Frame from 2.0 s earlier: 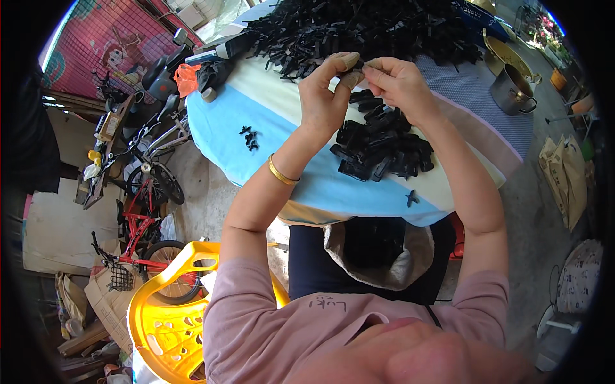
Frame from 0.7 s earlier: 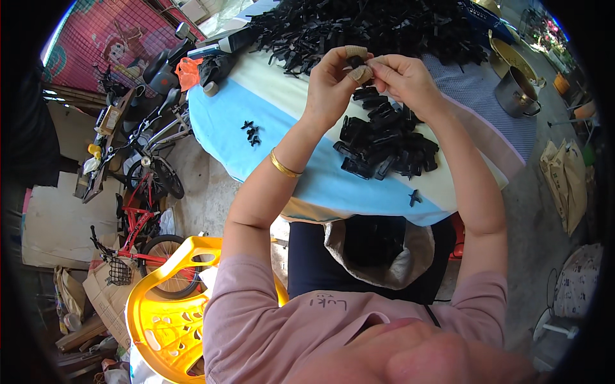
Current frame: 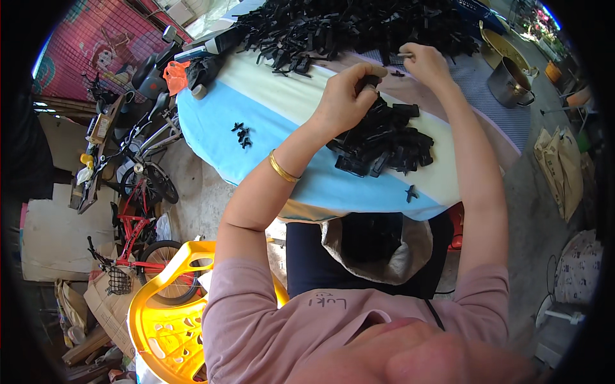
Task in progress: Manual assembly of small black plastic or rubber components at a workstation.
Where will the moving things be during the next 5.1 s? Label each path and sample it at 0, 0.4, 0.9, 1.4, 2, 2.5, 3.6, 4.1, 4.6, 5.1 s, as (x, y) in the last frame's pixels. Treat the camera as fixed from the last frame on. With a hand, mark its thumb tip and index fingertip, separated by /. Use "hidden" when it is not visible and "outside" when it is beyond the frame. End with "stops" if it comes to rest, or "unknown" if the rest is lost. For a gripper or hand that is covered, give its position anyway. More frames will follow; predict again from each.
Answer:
small metal trimming tool with blue handle: (406, 56) (398, 64) (407, 90) (384, 64) (378, 68) (368, 61) (366, 64) (375, 59) (368, 64) (418, 38)
black plastic clip piece: (368, 83) (371, 96) (362, 94) (362, 94) (362, 94) hidden hidden hidden hidden hidden
black plastic clip piece: hidden (389, 72) (386, 65) (343, 49) (351, 54) (352, 59) (325, 54) (351, 67) (346, 61) (354, 69)
left hand: (369, 87)/(379, 71) (375, 102)/(383, 89) (367, 82)/(359, 38) (358, 65)/(337, 30) (360, 67)/(348, 48) (362, 68)/(352, 50) (316, 50)/(335, 43) (365, 75)/(364, 52) (358, 70)/(352, 50) (365, 81)/(366, 58)
right hand: (407, 54)/(406, 47) (400, 68)/(399, 63) (381, 56)/(384, 64) (375, 51)/(369, 63) (372, 54)/(368, 57) (366, 59)/(365, 65) (358, 68)/(361, 63) (360, 56)/(365, 61) (363, 64)/(358, 69) (404, 42)/(404, 40)

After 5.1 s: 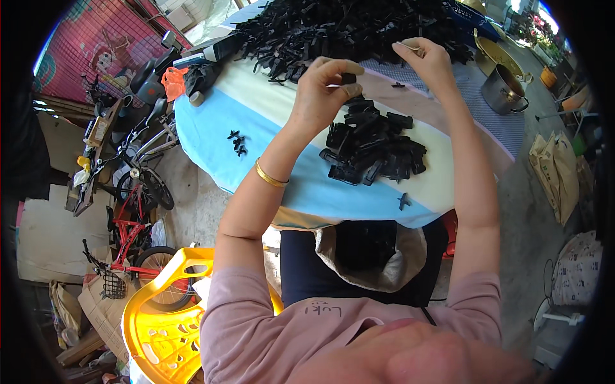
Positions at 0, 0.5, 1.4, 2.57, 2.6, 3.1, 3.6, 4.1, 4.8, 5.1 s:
small metal trimming tool with blue handle: (411, 48) (400, 53) (373, 67) (361, 73) (364, 69) (376, 64) (364, 69) (360, 72) (411, 43) (410, 55)
black plastic clip piece: (348, 79) (365, 109) (353, 98) (353, 98) (353, 98) hidden hidden hidden hidden hidden
black plastic clip piece: hidden hidden (352, 65) (340, 68) (342, 66) (356, 81) (343, 67) (339, 75) (364, 109) (360, 113)
left hand: (358, 90)/(359, 69) (380, 130)/(391, 97) (352, 81)/(349, 53) (351, 77)/(342, 56) (350, 76)/(339, 53) (346, 100)/(347, 59) (345, 78)/(342, 69) (344, 78)/(344, 68) (363, 97)/(363, 101) (360, 97)/(362, 95)
right hand: (397, 52)/(397, 50) (392, 65)/(385, 59) (354, 77)/(359, 73) (356, 68)/(354, 71) (357, 67)/(356, 68) (358, 70)/(354, 63) (360, 67)/(357, 69) (354, 76)/(354, 81) (404, 45)/(415, 45) (409, 59)/(416, 54)

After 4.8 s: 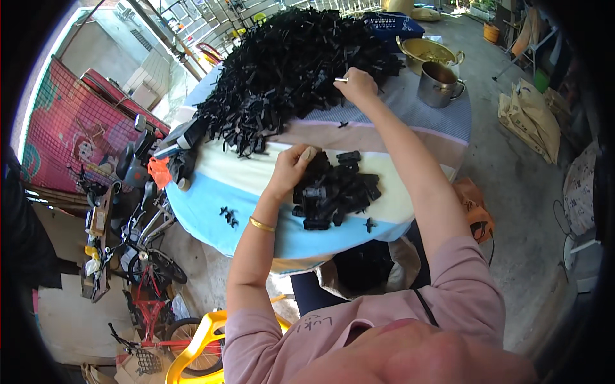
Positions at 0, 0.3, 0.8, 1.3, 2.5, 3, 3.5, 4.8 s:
small metal trimming tool with blue handle: (342, 80) (345, 91) (311, 120) (310, 131) (309, 140) (313, 139) (328, 146) (344, 139)
black plastic clip piece: hidden hidden (298, 127) (292, 132) (294, 147) (300, 152) (306, 150) (300, 147)
left hand: (313, 150)/(315, 151) (312, 150)/(314, 146) (307, 149)/(294, 123) (289, 138)/(287, 124) (301, 149)/(297, 138) (315, 160)/(297, 127) (305, 163)/(305, 149) (311, 149)/(304, 134)
right hand: (337, 85)/(347, 80) (346, 94)/(351, 87) (303, 126)/(300, 114) (306, 135)/(304, 127) (306, 143)/(307, 149) (310, 149)/(309, 139) (313, 146)/(306, 140) (319, 119)/(316, 116)

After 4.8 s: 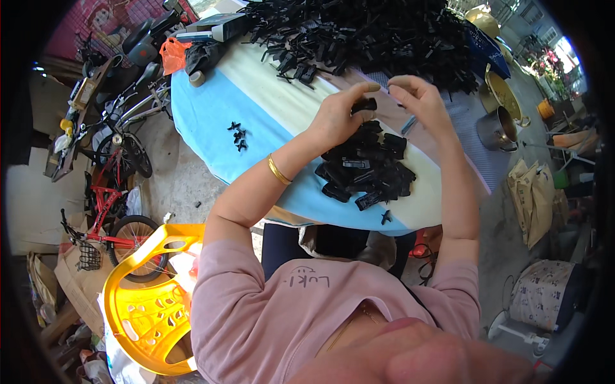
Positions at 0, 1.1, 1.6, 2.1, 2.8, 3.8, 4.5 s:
small metal trimming tool with blue handle: (406, 123) (386, 95) (379, 111) (377, 101) (384, 96) (385, 109) (407, 88)
black plastic clip piece: (363, 105) (362, 124) hidden hidden hidden hidden hidden
black plastic clip piece: hidden (374, 86) (365, 105) (366, 91) (355, 78) (365, 98) (384, 135)
left hand: (372, 113)/(373, 94) (358, 84)/(364, 73) (362, 100)/(376, 91) (368, 103)/(366, 85) (357, 89)/(359, 72) (374, 111)/(369, 90) (389, 144)/(398, 117)
right hand: (395, 89)/(392, 84) (387, 96)/(384, 84) (383, 109)/(379, 96) (383, 100)/(378, 101) (380, 106)/(381, 98) (383, 105)/(374, 108) (401, 89)/(393, 83)

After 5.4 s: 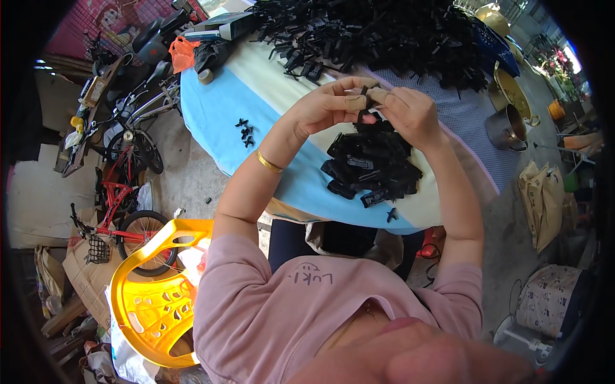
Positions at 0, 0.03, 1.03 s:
black plastic clip piece: (366, 102) (366, 102) (368, 90)

